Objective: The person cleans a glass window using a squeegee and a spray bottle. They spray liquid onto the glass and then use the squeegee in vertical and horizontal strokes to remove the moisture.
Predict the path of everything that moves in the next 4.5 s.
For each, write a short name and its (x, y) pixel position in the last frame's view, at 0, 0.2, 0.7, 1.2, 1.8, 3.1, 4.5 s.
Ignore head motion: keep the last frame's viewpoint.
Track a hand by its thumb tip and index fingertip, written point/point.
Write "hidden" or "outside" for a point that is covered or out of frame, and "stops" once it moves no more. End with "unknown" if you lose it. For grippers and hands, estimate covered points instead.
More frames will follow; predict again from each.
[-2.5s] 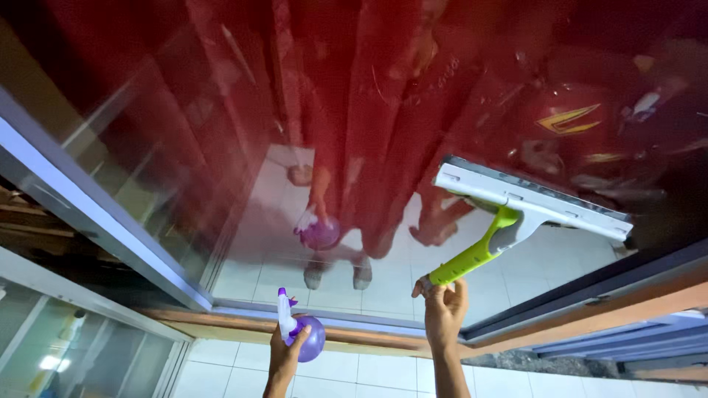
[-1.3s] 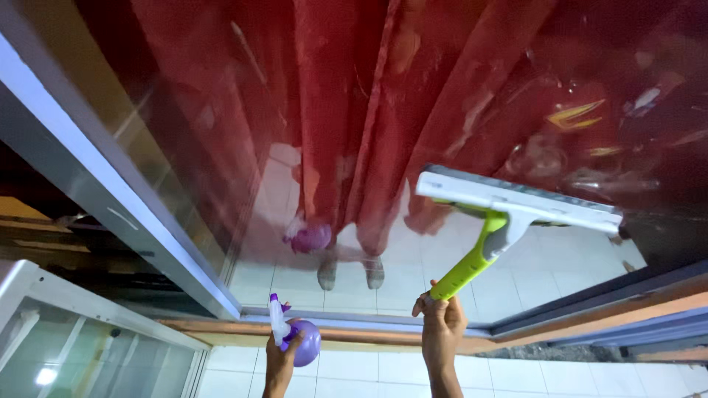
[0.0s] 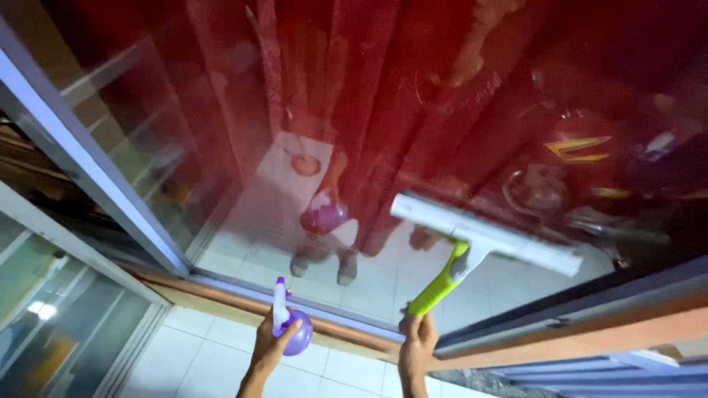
green and white squeegee: (467, 252) (402, 291) (391, 273) (388, 233) (346, 239) (404, 250) (347, 235)
purple spray bottle: (290, 325) (294, 320) (260, 305) (211, 295) (203, 298) (206, 311) (175, 301)
left hand: (299, 323)/(291, 301) (301, 321)/(292, 293) (266, 302)/(261, 281) (215, 294)/(215, 280) (207, 295)/(201, 274) (212, 307)/(206, 292) (180, 298)/(177, 280)
right hand: (413, 318)/(404, 313) (374, 340)/(367, 336) (338, 315)/(339, 304) (314, 282)/(310, 279) (333, 290)/(330, 289) (321, 270)/(319, 278) (299, 263)/(299, 273)

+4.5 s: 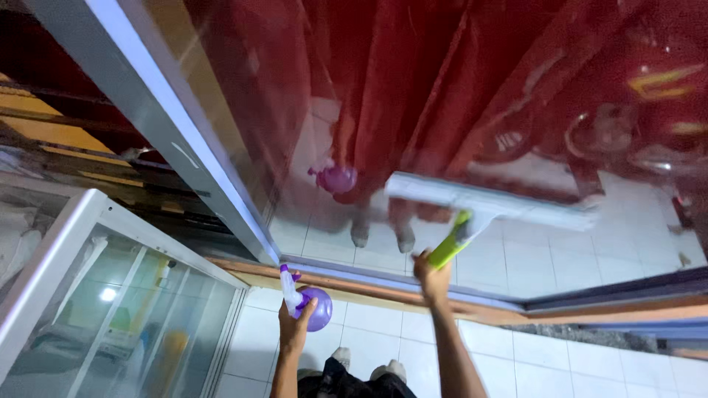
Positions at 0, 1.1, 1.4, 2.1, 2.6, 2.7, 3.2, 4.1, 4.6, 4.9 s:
green and white squeegee: (469, 223) (437, 260) (460, 250) (485, 260) (617, 226) (620, 260) (668, 211) (542, 285) (610, 267) (637, 258)
purple spray bottle: (308, 303) (347, 317) (361, 321) (349, 318) (364, 312) (371, 314) (390, 312) (410, 312) (437, 323) (441, 323)
left hand: (314, 300)/(302, 282) (355, 314)/(341, 296) (370, 316)/(353, 293) (358, 314)/(343, 297) (371, 310)/(353, 288) (378, 312)/(359, 287) (399, 312)/(379, 285) (419, 311)/(406, 290) (446, 321)/(433, 301) (450, 324)/(429, 295)
right hand: (418, 255)/(420, 265) (430, 294)/(436, 302) (436, 282)/(440, 291) (447, 285)/(448, 294) (507, 263)/(516, 275) (502, 279)/(509, 290) (555, 260)/(565, 276) (509, 318)/(508, 329) (557, 298)/(558, 312) (574, 299)/(581, 311)

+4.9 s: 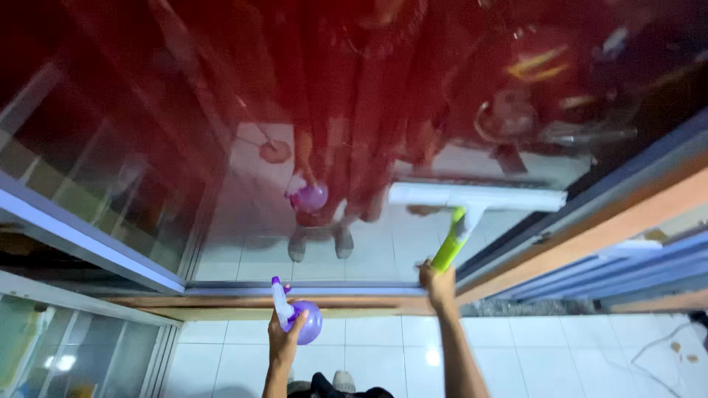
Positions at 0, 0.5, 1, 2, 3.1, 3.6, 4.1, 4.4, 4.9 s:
green and white squeegee: (465, 218) (451, 254) (392, 271) (313, 236) (326, 267) (364, 276) (389, 269) (467, 197) (369, 234)
purple spray bottle: (299, 316) (305, 319) (292, 316) (210, 312) (190, 328) (234, 324) (254, 316) (256, 317) (238, 323)
left hand: (305, 314)/(288, 291) (311, 315)/(296, 291) (299, 313)/(284, 287) (216, 307)/(204, 283) (198, 319)/(184, 298) (243, 318)/(227, 296) (261, 316)/(245, 293) (263, 313)/(247, 291) (245, 318)/(229, 296)
right hand: (424, 267)/(429, 276) (415, 289)/(417, 297) (368, 314)/(371, 322) (294, 278)/(291, 272) (304, 285)/(303, 280) (352, 299)/(351, 291) (372, 306)/(367, 303) (406, 254)/(395, 250) (344, 280)/(340, 281)

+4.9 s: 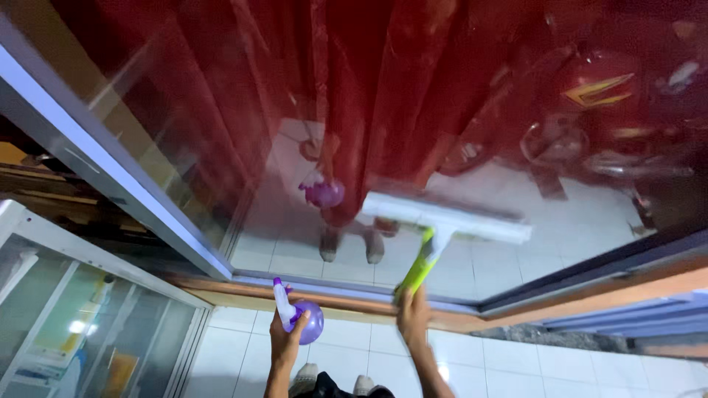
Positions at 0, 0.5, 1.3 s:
green and white squeegee: (435, 239) (368, 258) (332, 273)
purple spray bottle: (300, 316) (281, 313) (242, 314)
left hand: (308, 312)/(290, 289) (286, 310)/(272, 289) (248, 310)/(238, 286)
right hand: (409, 283)/(402, 283) (360, 300)/(359, 298) (324, 314)/(320, 311)

